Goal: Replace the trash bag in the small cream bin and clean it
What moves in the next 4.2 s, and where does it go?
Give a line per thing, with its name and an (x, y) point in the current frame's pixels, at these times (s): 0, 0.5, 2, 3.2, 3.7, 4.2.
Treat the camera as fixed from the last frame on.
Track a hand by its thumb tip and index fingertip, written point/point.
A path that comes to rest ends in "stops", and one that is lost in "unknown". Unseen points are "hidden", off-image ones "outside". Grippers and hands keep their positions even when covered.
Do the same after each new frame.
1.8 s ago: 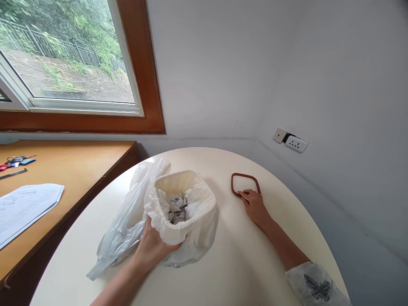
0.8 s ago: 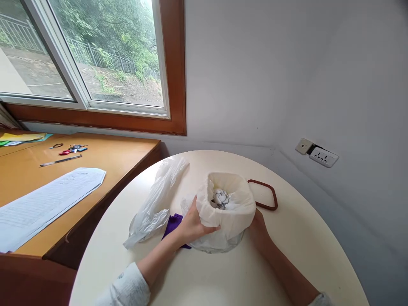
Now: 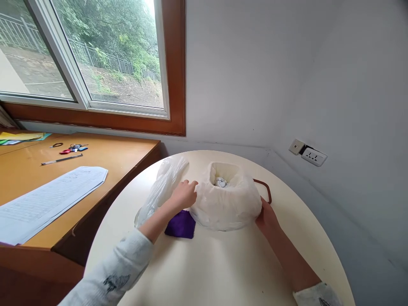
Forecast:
white trash bag with paper scraps: (224, 200) (227, 186) (218, 201) (217, 214) (220, 207) (207, 194)
left hand: (195, 194)/(197, 185) (196, 169)/(198, 170) (175, 197)/(178, 196) (227, 221)/(226, 212) (230, 209)/(229, 204) (219, 186)/(210, 184)
right hand: (254, 195)/(249, 194) (258, 174)/(252, 169) (273, 203)/(271, 211) (226, 222)/(226, 230) (211, 244)/(204, 237) (231, 221)/(222, 214)

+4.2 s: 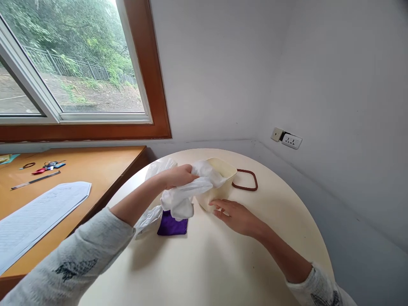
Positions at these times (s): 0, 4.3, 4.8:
white trash bag with paper scraps: (191, 189) (226, 193) (229, 199)
left hand: (202, 180)/(194, 179) (221, 204)/(219, 207) (225, 218)/(225, 215)
right hand: (216, 209)/(209, 206) (247, 151)/(243, 162) (255, 154)/(255, 160)

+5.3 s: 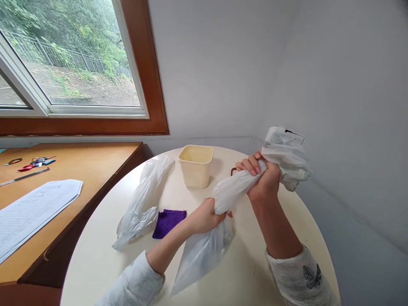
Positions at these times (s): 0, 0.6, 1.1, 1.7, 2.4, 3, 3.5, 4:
white trash bag with paper scraps: (224, 204) (202, 216) (194, 220) (190, 226) (195, 226) (204, 220) (197, 240) (189, 262)
left hand: (227, 215)/(232, 218) (205, 215)/(206, 217) (196, 212)/(199, 217) (188, 219)/(196, 222) (196, 223)/(213, 220) (207, 193)/(199, 171) unknown
right hand: (258, 155)/(260, 162) (272, 182)/(275, 180) (263, 184)/(262, 171) (222, 210)/(211, 212) (232, 201)/(231, 205) (201, 262)/(199, 252) unknown

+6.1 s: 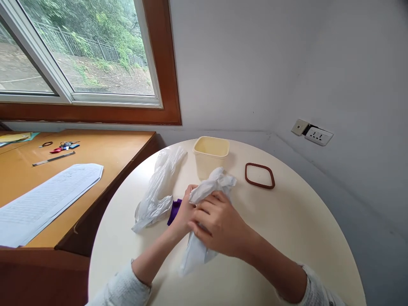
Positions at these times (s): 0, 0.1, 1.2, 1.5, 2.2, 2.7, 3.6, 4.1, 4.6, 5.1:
white trash bag with paper scraps: (204, 217) (202, 221) (214, 216) (212, 221) (210, 218) (210, 216) (208, 204) (216, 200) (270, 170) (292, 170)
right hand: (194, 220)/(197, 224) (198, 212)/(201, 216) (222, 191)/(218, 187) (221, 194)/(219, 198) (220, 191)/(219, 197) (217, 191)/(214, 193) (207, 207)/(202, 197) (216, 191)/(212, 190) (267, 156)/(260, 157) (289, 157)/(287, 156)

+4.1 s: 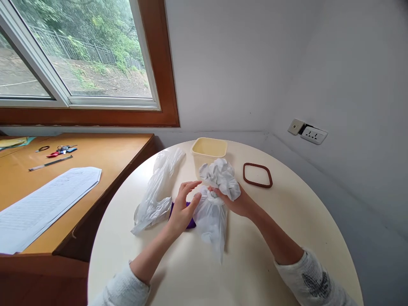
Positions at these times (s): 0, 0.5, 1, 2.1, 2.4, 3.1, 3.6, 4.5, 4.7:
white trash bag with paper scraps: (214, 200) (264, 169) (286, 169) (290, 184) (288, 184) (296, 192) stops
left hand: (200, 192)/(202, 184) (200, 192)/(204, 188) (199, 192)/(204, 188) (200, 192)/(205, 189) (201, 192)/(205, 189) (202, 192)/(206, 191) (200, 194)/(205, 192) (162, 178)/(152, 165) (159, 176)/(150, 166)
right hand: (214, 191)/(210, 191) (263, 156)/(256, 157) (284, 156)/(282, 156) (292, 169)/(293, 165) (289, 172)/(290, 168) (300, 157)/(304, 145) (259, 162)/(252, 161) (224, 191)/(221, 184) (224, 191)/(221, 184)

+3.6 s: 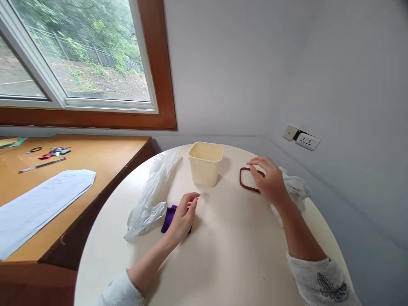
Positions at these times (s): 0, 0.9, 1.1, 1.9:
left hand: (196, 199)/(201, 196) (159, 182)/(148, 168) (155, 180)/(146, 170) (156, 195)/(160, 171)
right hand: (255, 167)/(248, 166) (221, 195)/(218, 188) stops

